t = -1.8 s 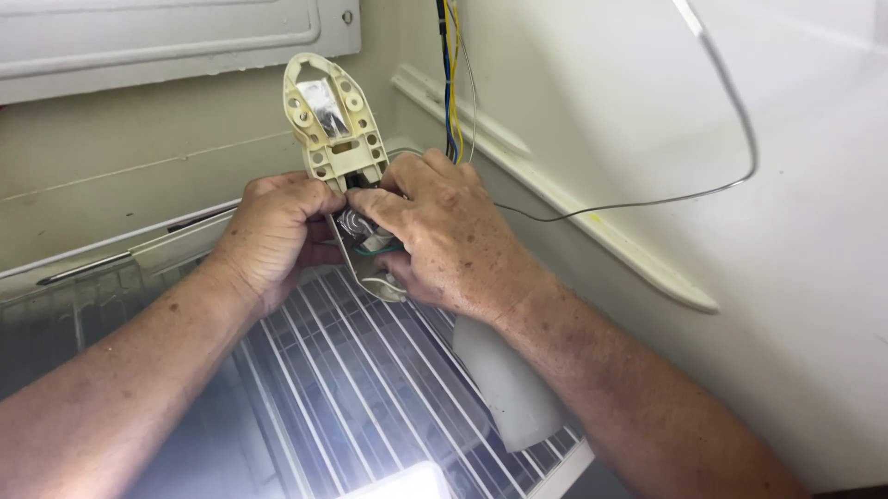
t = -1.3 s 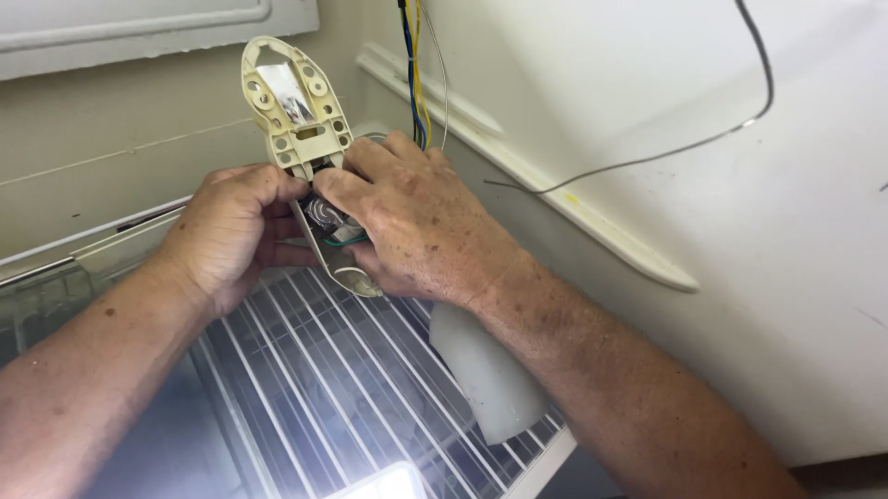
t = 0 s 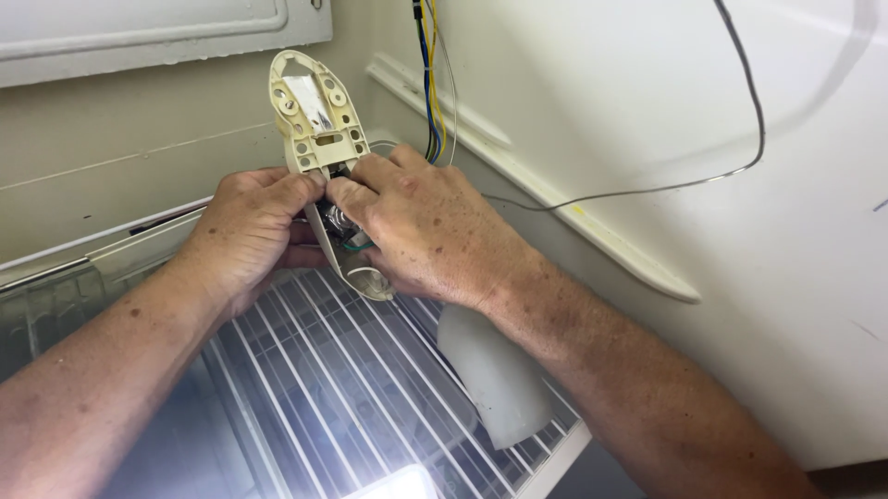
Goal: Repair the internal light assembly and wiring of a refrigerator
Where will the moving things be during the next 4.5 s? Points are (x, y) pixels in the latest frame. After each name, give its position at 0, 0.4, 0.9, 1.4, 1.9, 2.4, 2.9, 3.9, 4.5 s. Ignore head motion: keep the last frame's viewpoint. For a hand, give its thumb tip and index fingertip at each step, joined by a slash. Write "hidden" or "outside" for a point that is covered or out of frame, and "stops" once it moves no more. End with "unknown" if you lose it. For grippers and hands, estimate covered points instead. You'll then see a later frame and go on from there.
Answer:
cream plastic light and thermostat housing with wiring: (329, 161) (332, 162) (335, 162) (335, 164) (330, 156) (341, 156) (317, 154) (321, 131) (327, 123)
left hand: (324, 177)/(342, 181) (325, 177)/(340, 186) (325, 175)/(347, 184) (330, 174)/(341, 198) (322, 168)/(334, 186) (348, 216)/(337, 176) (329, 207)/(316, 163) (324, 170)/(336, 151) (327, 169)/(337, 157)
right hand: (367, 252)/(337, 186) (383, 266)/(350, 183) (388, 268)/(349, 190) (375, 267)/(341, 202) (370, 261)/(353, 202) (349, 253)/(369, 209) (433, 254)/(425, 279) (370, 243)/(360, 214) (362, 219)/(368, 213)

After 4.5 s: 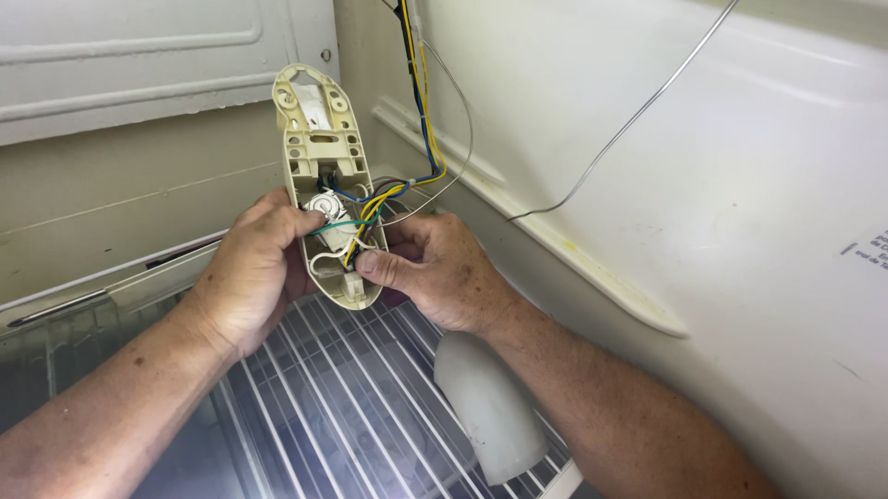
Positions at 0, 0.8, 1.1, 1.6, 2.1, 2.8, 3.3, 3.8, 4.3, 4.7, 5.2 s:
cream plastic light and thermostat housing with wiring: (326, 169) (328, 175) (325, 171) (322, 176) (331, 174) (328, 169) (344, 175) (346, 179) (361, 186) (370, 198) (360, 189)
left hand: (325, 211)/(336, 199) (320, 209)/(330, 208) (333, 208)/(342, 210) (316, 211)/(324, 214) (321, 210)/(332, 197) (311, 223)/(322, 194) (326, 221)/(329, 186) (335, 226)/(331, 187) (334, 234)/(343, 179) (350, 241)/(345, 186) (358, 226)/(335, 180)
right hand: (357, 258)/(363, 252) (347, 257)/(377, 272) (351, 247)/(393, 264) (362, 244)/(373, 259) (361, 266)/(357, 257) (357, 264)/(351, 245) (345, 270)/(346, 255) (341, 275)/(338, 252) (336, 271)/(337, 249) (333, 294)/(333, 250) (334, 292)/(333, 250)

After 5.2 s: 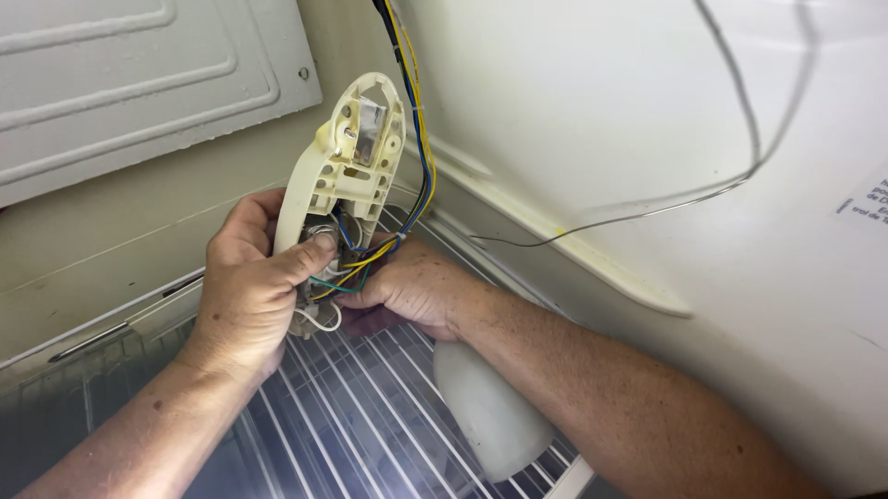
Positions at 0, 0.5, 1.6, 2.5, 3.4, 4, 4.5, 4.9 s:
cream plastic light and thermostat housing with wiring: (340, 202) (332, 199) (335, 202) (324, 196) (295, 185) (294, 175) (297, 184) (302, 177)
left hand: (338, 239)/(314, 197) (351, 247)/(317, 202) (328, 232)/(318, 214) (321, 224)/(312, 207) (306, 228)/(306, 207) (306, 224)/(313, 221) (323, 229)/(322, 212) (328, 219)/(327, 203)
right hand: (326, 306)/(325, 265) (327, 298)/(329, 267) (317, 298)/(327, 273) (309, 270)/(311, 268) (303, 283)/(303, 249) (309, 278)/(301, 272) (325, 278)/(316, 278) (314, 271)/(311, 262)

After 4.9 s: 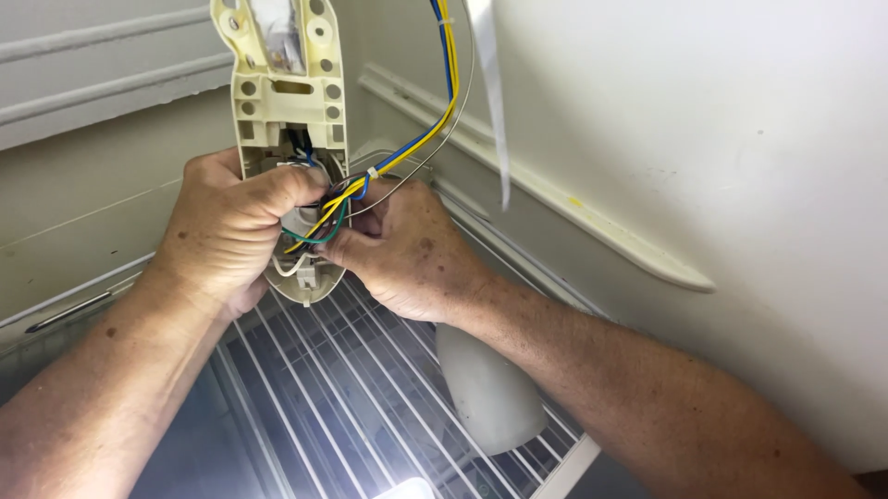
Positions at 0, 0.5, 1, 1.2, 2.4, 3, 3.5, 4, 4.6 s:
cream plastic light and thermostat housing with wiring: (293, 133) (275, 129) (308, 141) (312, 144) (338, 130) (337, 119) (332, 108) (303, 120) (302, 125)
left hand: (322, 180)/(320, 164) (295, 167)/(307, 162) (333, 177)/(329, 168) (334, 184)/(333, 172) (316, 236)/(338, 201) (300, 224)/(317, 220) (332, 224)/(328, 220) (330, 181)/(321, 164) (326, 185)/(321, 167)
right hand: (306, 237)/(304, 227) (360, 244)/(302, 228) (305, 221)/(301, 204) (305, 221)/(297, 194) (354, 211)/(339, 193) (337, 201)/(329, 178) (321, 193)/(329, 181) (291, 181)/(311, 173) (303, 184)/(328, 200)

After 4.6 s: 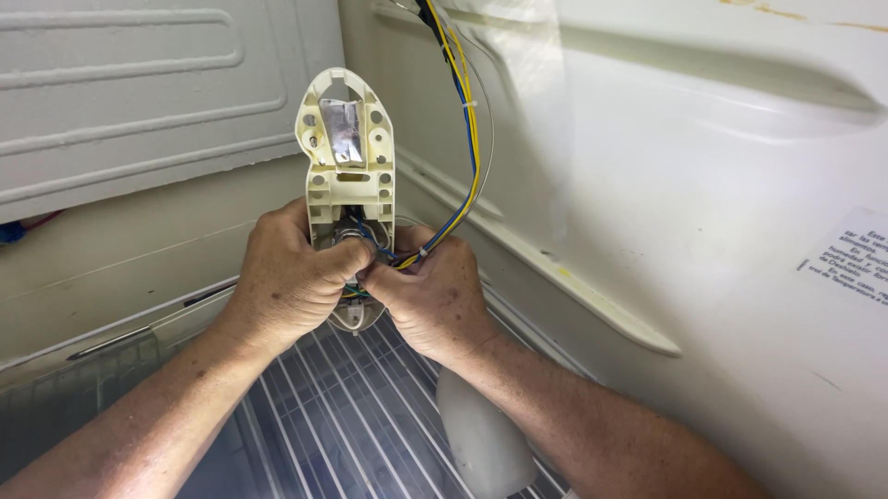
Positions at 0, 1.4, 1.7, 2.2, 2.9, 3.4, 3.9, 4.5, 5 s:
cream plastic light and thermostat housing with wiring: (351, 201) (342, 203) (362, 206) (367, 207) (359, 208) (347, 211) (351, 224) (365, 215) (368, 207)
left hand: (364, 249)/(361, 234) (357, 231)/(360, 237) (381, 237)/(385, 240) (386, 243)/(389, 241) (382, 249)/(374, 251) (364, 251)/(351, 255) (367, 256)/(345, 260) (354, 212)/(359, 246) (339, 208)/(365, 251)
right hand: (347, 247)/(364, 262) (392, 276)/(366, 254) (410, 203)/(365, 230) (418, 217)/(393, 234) (401, 236)/(381, 244) (362, 297)/(345, 267) (346, 277)/(346, 260) (370, 266)/(365, 249) (369, 266)/(366, 245)

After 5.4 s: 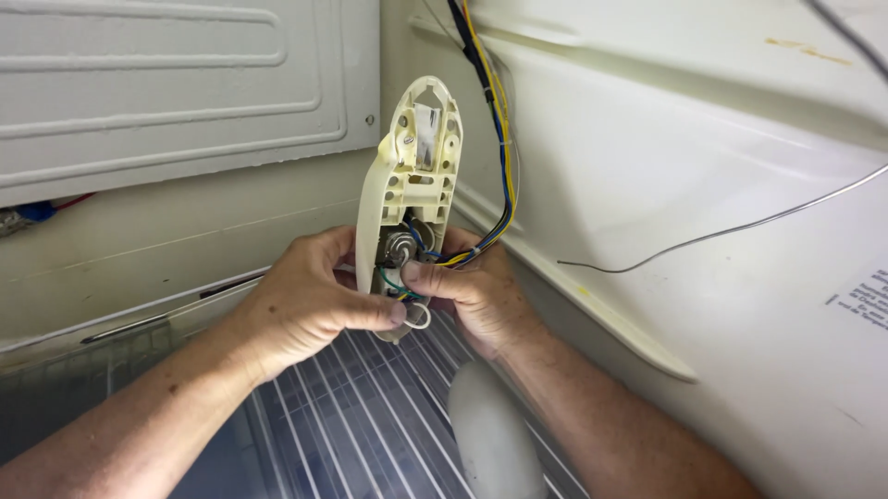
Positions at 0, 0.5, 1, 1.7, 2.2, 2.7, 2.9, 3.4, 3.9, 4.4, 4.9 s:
left hand: (421, 310)/(405, 266) (424, 299)/(395, 263) (417, 318)/(397, 258) (410, 282)/(406, 255) (410, 289)/(402, 260) (419, 296)/(384, 231) (422, 286)/(385, 230) (418, 283)/(396, 237) (419, 288)/(397, 242) (419, 296)/(405, 248) (394, 280)/(382, 232)
right hand: (392, 268)/(397, 240) (391, 270)/(400, 238) (412, 256)/(401, 252) (414, 250)/(400, 250) (415, 257)/(401, 248) (423, 258)/(410, 237) (421, 259)/(409, 235) (422, 257)/(413, 234) (423, 260)/(407, 239) (419, 259)/(407, 233) (412, 246)/(417, 252)

